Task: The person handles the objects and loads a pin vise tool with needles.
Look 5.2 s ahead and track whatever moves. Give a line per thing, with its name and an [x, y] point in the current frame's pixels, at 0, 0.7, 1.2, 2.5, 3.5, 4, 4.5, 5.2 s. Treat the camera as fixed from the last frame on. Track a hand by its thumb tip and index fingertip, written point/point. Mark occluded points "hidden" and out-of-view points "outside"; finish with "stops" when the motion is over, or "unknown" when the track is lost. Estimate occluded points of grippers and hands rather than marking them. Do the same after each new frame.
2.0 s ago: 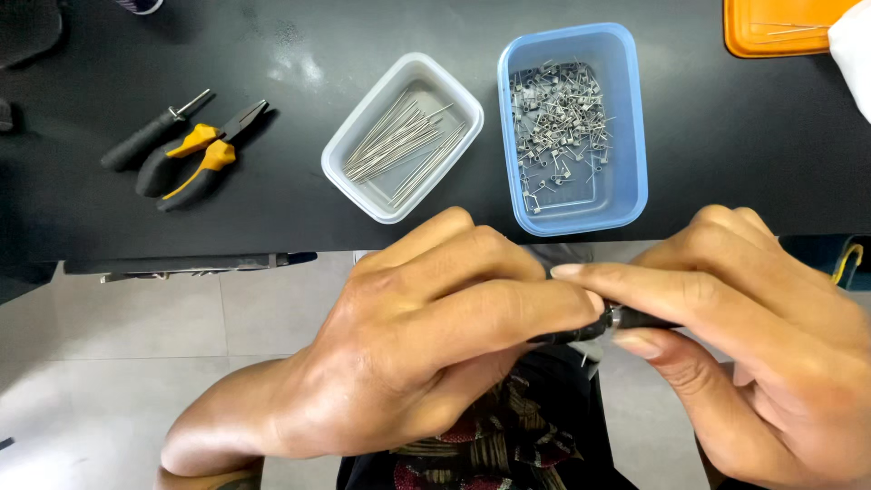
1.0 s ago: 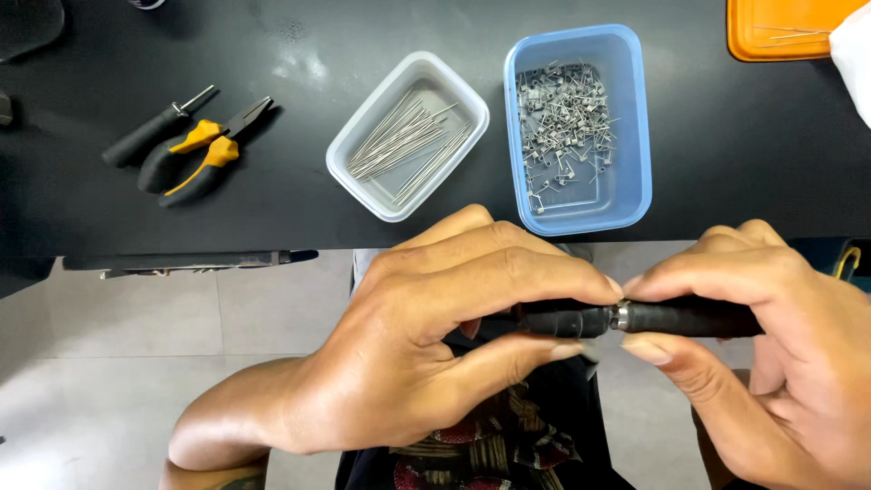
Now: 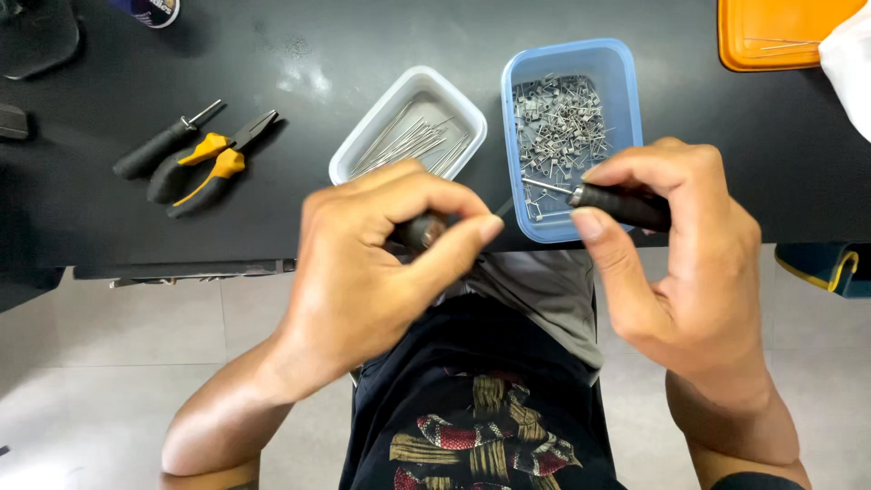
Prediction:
black-handled tool with metal pin: [615, 204] [604, 270] [632, 283] [655, 314] [653, 303] [663, 218] [602, 235] [629, 280]
black cylindrical pin vise handle: [422, 231] [538, 272] [549, 288] [543, 313] [541, 309] [493, 279] [453, 253] [546, 273]
thin metal needle: [504, 208] [543, 283] [576, 346] [594, 331] [588, 317] hidden hidden hidden
thin metal needle: hidden hidden hidden hidden hidden hidden [550, 238] [584, 225]
left hand: [493, 218]/[483, 230] [521, 328]/[601, 217] [534, 296]/[560, 273] [574, 358]/[561, 305] [563, 345]/[581, 277] [404, 151]/[381, 166] [534, 253]/[524, 262] [535, 234]/[513, 317]
right hand: [588, 209]/[609, 176] [559, 275]/[591, 240] [600, 307]/[563, 209] [615, 331]/[623, 277] [623, 326]/[614, 275] [627, 218]/[644, 194] [569, 245]/[590, 209] [580, 268]/[613, 248]

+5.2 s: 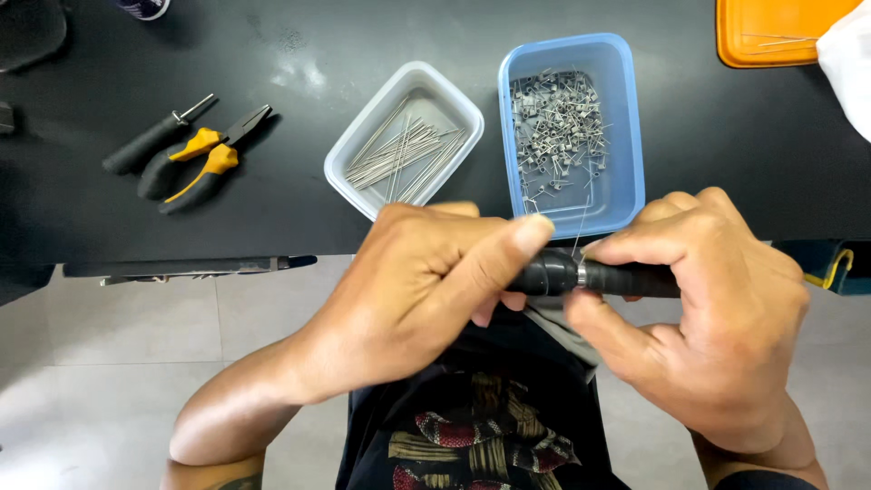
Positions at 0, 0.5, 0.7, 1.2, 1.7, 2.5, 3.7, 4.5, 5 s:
black-handled tool with metal pin: [626, 279] [627, 284] [627, 286] [634, 300] [637, 309] [645, 319] outside [606, 170] [605, 241]
black cylindrical pin vise handle: [544, 274] [516, 285] [526, 293] [532, 308] [537, 316] [541, 325] hidden [404, 219] [457, 279]
thin metal needle: [582, 225] [556, 239] [574, 291] [586, 351] [584, 343] [589, 305] hidden hidden hidden
thin metal needle: hidden hidden hidden hidden hidden hidden hidden [489, 160] [551, 255]
left hand: [534, 234]/[511, 317] [552, 323]/[541, 262] [547, 333]/[542, 277] [544, 350]/[542, 278] [548, 356]/[552, 282] [557, 355]/[574, 296] [400, 150]/[368, 157] [464, 174]/[463, 186] [539, 272]/[525, 279]
right hand: [577, 267]/[611, 247] [591, 289]/[546, 276] [590, 308]/[586, 250] [602, 324]/[583, 250] [610, 338]/[584, 248] [620, 337]/[602, 290] [843, 257]/[836, 205] [571, 182]/[582, 134] [578, 261]/[575, 217]

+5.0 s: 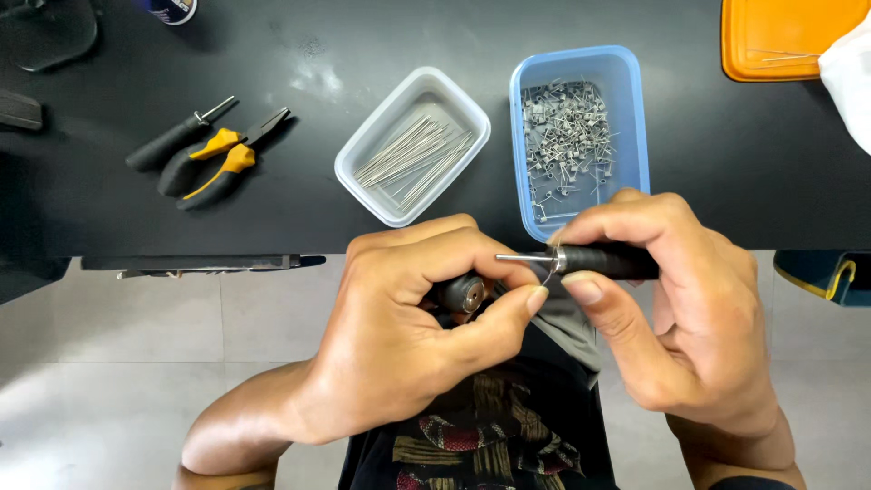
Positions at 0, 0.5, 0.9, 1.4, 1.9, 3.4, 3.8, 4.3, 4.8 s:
black-handled tool with metal pin: [602, 260] [611, 291] [643, 301] hidden hidden [656, 307] [668, 228] [611, 218] [596, 235]
black cylindrical pin vise handle: [460, 293] [500, 285] [567, 293] [571, 312] [575, 331] [543, 297] [516, 281] [484, 262] [454, 244]
thin metal needle: [550, 272] [565, 277] [596, 254] [580, 260] [580, 275] [587, 312] hidden hidden hidden
left hand: [538, 288]/[524, 294] [525, 318]/[548, 243] [554, 281]/[512, 307] [582, 335]/[554, 302] [580, 335]/[560, 321] [560, 326]/[573, 284] [420, 164]/[398, 153] [411, 157]/[384, 163] [533, 248]/[525, 252]
right hand: [575, 278]/[574, 236] [545, 297]/[585, 264] [583, 283]/[619, 266] [617, 325]/[590, 302] [624, 335]/[613, 305] [619, 329]/[617, 272] [636, 226]/[648, 205] [579, 220]/[589, 197] [565, 242]/[578, 211]

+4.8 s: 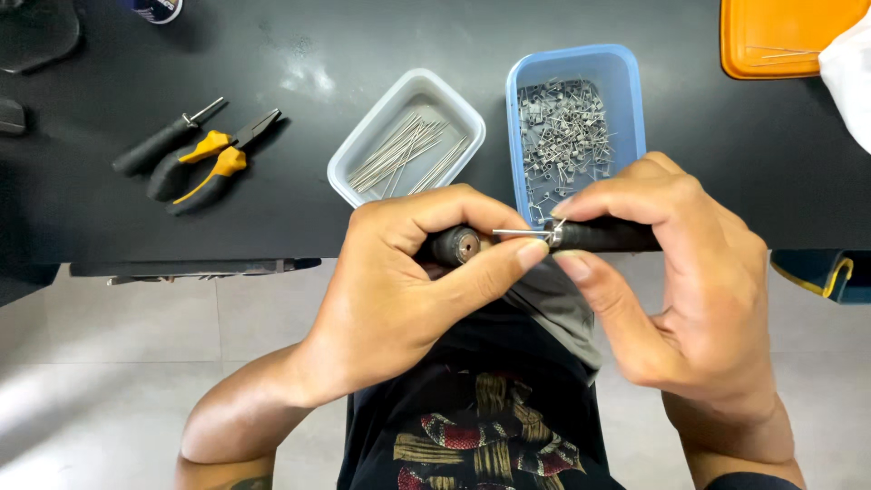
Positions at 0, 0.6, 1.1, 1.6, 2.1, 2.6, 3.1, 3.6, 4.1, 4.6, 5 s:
black-handled tool with metal pin: [599, 235] [613, 266] [650, 285] [658, 292] [657, 304] [657, 315] [668, 302] [714, 206] [716, 225] [706, 229] [702, 231]
black cylindrical pin vise handle: [453, 246] [538, 267] [555, 289] [557, 298] [573, 312] [577, 319] [562, 300] [417, 206] outside [18, 51] [25, 37]
thin metal needle: [555, 230] hidden hidden [618, 349] [604, 353] [602, 336] [600, 321] hidden hidden hidden hidden
left hand: [534, 249]/[525, 254] [515, 316]/[586, 209] [554, 312]/[570, 272] [568, 331]/[566, 280] [573, 333]/[587, 282] [582, 341]/[597, 292] [571, 314]/[606, 277] [441, 223]/[437, 179] outside/[55, 51] [45, 23]/outside [42, 21]/outside
right hand: [567, 243]/[580, 211] [559, 267]/[595, 237] [596, 299]/[595, 221] [623, 316]/[606, 239] [636, 327]/[601, 256] [643, 328]/[608, 257] [628, 320]/[642, 269] [670, 212]/[690, 189] [681, 222]/[699, 199] [671, 225]/[687, 203] [671, 229]/[683, 207]

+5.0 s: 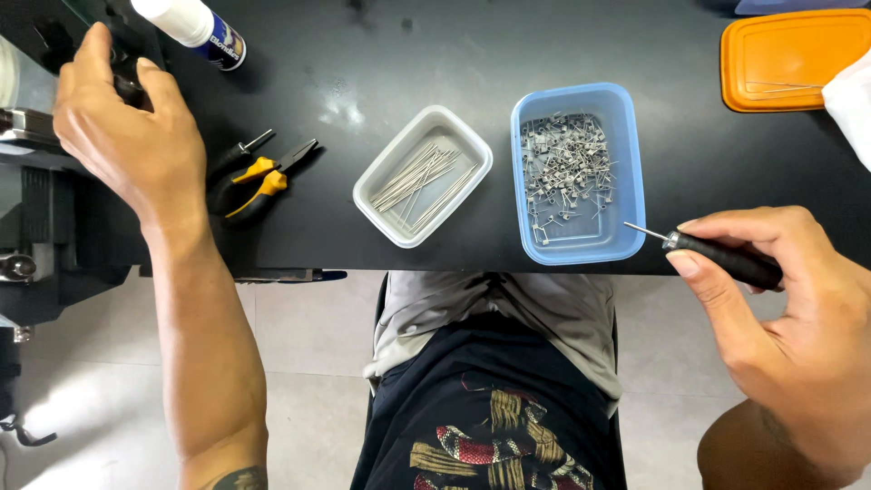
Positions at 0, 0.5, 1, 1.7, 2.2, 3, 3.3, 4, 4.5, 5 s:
black-handled tool with metal pin: [716, 255] [714, 259] [712, 254] [661, 243] [638, 229] [637, 275] [645, 284] [641, 327] [641, 346] [634, 364]
black cylindrical pin vise handle: [128, 82] [118, 89] [308, 194] hidden hidden [491, 292] [536, 269] [566, 310] [564, 340] [562, 344]
thin metal needle: hidden hidden hidden hidden hidden [582, 275] [606, 269] [593, 385] [586, 372] hidden
left hand: [141, 69]/[104, 29] [134, 70]/[71, 23] [343, 153]/[340, 141] [440, 174]/[424, 196] [438, 169]/[421, 187] [563, 288]/[552, 284] [520, 302]/[588, 206] [552, 314]/[594, 323] [567, 349]/[584, 295] [566, 394]/[578, 293]
right hand: [684, 252]/[696, 231] [683, 260]/[695, 236] [682, 251]/[694, 228] [632, 242]/[639, 220] [613, 229]/[621, 206] [591, 283]/[617, 251] [575, 279]/[622, 254] [626, 344]/[584, 261] [629, 348]/[632, 294] [639, 362]/[606, 337]

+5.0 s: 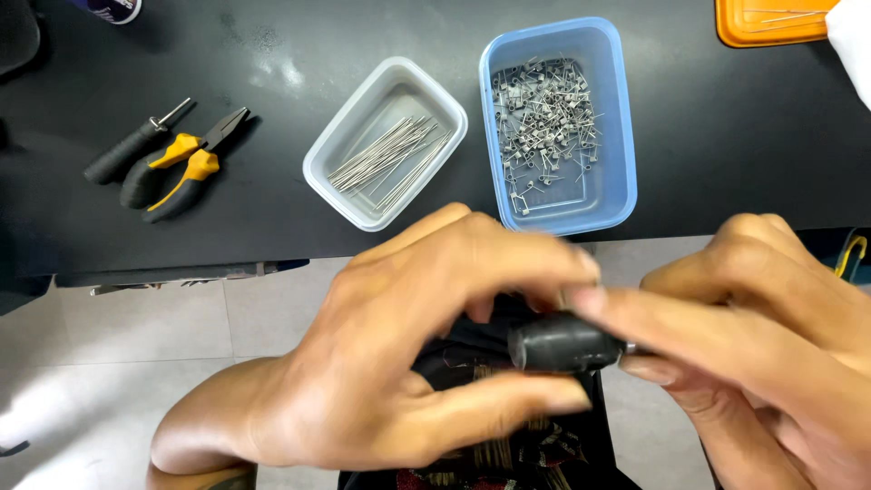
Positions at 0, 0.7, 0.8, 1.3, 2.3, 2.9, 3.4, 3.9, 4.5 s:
black-handled tool with metal pin: [640, 350] [680, 331] [679, 320] [695, 225] [606, 239] [649, 276] [638, 298] [624, 325] [643, 308]
black cylindrical pin vise handle: [563, 344] [556, 323] [556, 321] [464, 228] [459, 261] [549, 273] [560, 332] [532, 306] [547, 323]
thin metal needle: hidden hidden hidden hidden [553, 236] [595, 246] [555, 252] [569, 263] [584, 351]
left hand: [573, 405]/[580, 280] [591, 363]/[590, 318] [588, 358]/[599, 298] [492, 251]/[490, 205] [539, 259]/[529, 258] [547, 290]/[531, 285] [558, 337]/[523, 317] [548, 349]/[530, 320] [555, 344]/[571, 291]
right hand: [645, 347]/[606, 320] [648, 348]/[632, 302] [634, 339]/[649, 280] [654, 236]/[668, 198] [574, 255]/[580, 216] [589, 261]/[614, 244] [611, 328]/[579, 293] [618, 332]/[596, 278] [622, 330]/[579, 231]

